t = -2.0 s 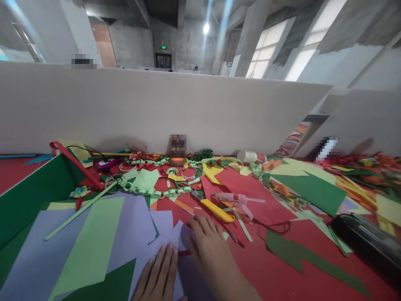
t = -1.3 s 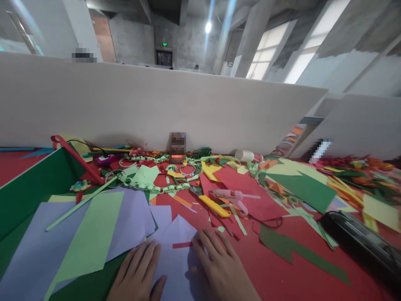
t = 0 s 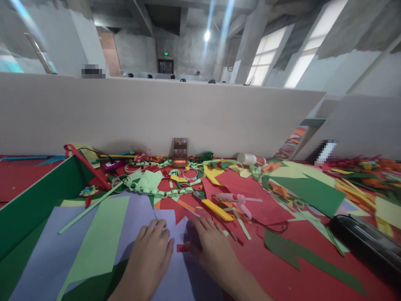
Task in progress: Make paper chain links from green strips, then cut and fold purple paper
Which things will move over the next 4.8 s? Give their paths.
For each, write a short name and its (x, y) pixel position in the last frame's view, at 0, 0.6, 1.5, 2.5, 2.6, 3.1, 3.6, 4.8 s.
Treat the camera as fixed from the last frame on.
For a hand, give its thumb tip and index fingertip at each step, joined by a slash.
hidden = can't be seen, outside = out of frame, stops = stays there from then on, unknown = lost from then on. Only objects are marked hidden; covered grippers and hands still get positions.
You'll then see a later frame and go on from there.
small purple paper piece: (179, 232) (186, 237) (194, 252) (194, 247) (195, 247) (197, 249) stops
left hand: (168, 235)/(171, 238) (179, 254)/(188, 235) (184, 239)/(183, 241) (185, 263)/(202, 252) (187, 265)/(202, 253) (186, 263)/(203, 253) (183, 263)/(202, 251) (176, 261)/(197, 251)
right hand: (195, 240)/(190, 226) (205, 244)/(191, 242) (210, 257)/(208, 264) (217, 250)/(209, 253) (217, 250)/(210, 254) (217, 249)/(212, 258) (218, 246)/(213, 255) (212, 287)/(198, 266)

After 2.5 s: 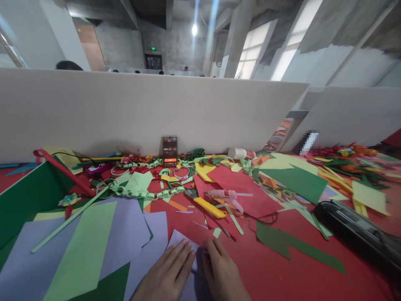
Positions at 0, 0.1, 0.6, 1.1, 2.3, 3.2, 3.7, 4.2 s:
small purple paper piece: (187, 248) (187, 248) (189, 251) (190, 250) (192, 251) (182, 224) (175, 218) (177, 224)
left hand: (178, 266)/(195, 252) (179, 268)/(195, 254) (178, 266)/(196, 254) (176, 266)/(195, 251) (168, 265)/(190, 252) (174, 234)/(176, 218) (168, 222)/(162, 206) (171, 223)/(165, 231)
right hand: (210, 249)/(202, 253) (210, 249)/(203, 254) (210, 248)/(205, 258) (211, 245)/(206, 254) (206, 287)/(191, 268) (202, 234)/(201, 224) (187, 219)/(187, 223) (187, 219)/(191, 218)

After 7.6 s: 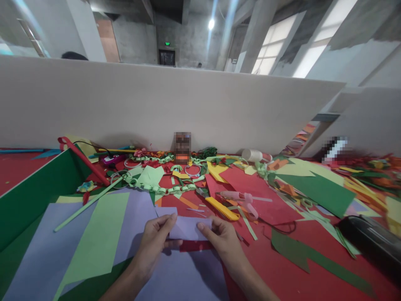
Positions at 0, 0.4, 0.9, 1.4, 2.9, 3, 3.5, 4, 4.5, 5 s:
small purple paper piece: (189, 228) (189, 230) (187, 233) (189, 230) (187, 221) (187, 221) (188, 219) (186, 233) (183, 243) (189, 253)
left hand: (179, 213)/(181, 226) (178, 212)/(181, 224) (180, 219)/(180, 221) (186, 224)/(182, 217) (183, 218)/(178, 227) (184, 219)/(180, 225) (187, 223)/(181, 225) (197, 247)/(193, 245) (195, 243)/(188, 243) (201, 251)/(191, 251)
right hand: (198, 223)/(198, 229) (197, 224)/(194, 228) (195, 226)/(194, 230) (197, 223)/(198, 229) (198, 225)/(195, 235) (198, 224)/(195, 234) (199, 222)/(199, 232) (197, 225)/(202, 238) (196, 226)/(201, 241) (195, 229)/(202, 241)

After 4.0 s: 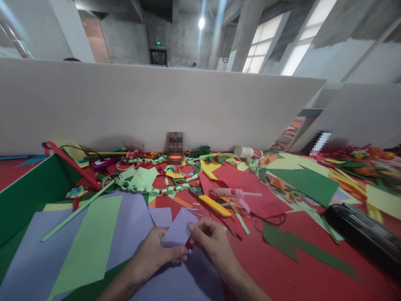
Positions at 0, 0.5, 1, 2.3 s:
small purple paper piece: (179, 232) (176, 242) (182, 252) (182, 253)
left hand: (190, 245)/(186, 244) (188, 241)/(182, 242) (194, 249)/(185, 250) (183, 228)/(177, 242)

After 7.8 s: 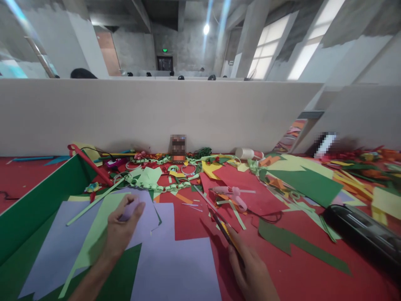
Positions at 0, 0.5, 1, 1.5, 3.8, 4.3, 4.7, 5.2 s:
small purple paper piece: (130, 207) (135, 203) (135, 203) (129, 200) (133, 197) stops
large notched purple sheet: (175, 263) (175, 263) (175, 263) (175, 263) (194, 251) (184, 251) (182, 249) (171, 239)
left hand: (146, 203)/(140, 208) (136, 188)/(137, 202) (142, 199)/(134, 191) (126, 189)/(130, 196) (160, 294)/(171, 268) (137, 277)/(157, 267) (140, 287)/(152, 266) (138, 268)/(142, 245)

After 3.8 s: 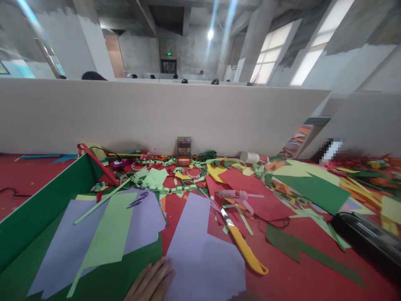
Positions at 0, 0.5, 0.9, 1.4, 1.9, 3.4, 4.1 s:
large notched purple sheet: (200, 255) (193, 254) (188, 252) (178, 241) (178, 234) (175, 228) (175, 227)
left hand: (166, 298)/(179, 272) (147, 279)/(166, 270) (146, 290)/(159, 269) (145, 270)/(150, 246) (177, 263)/(175, 238) (187, 265)/(181, 240) (190, 268)/(181, 239)

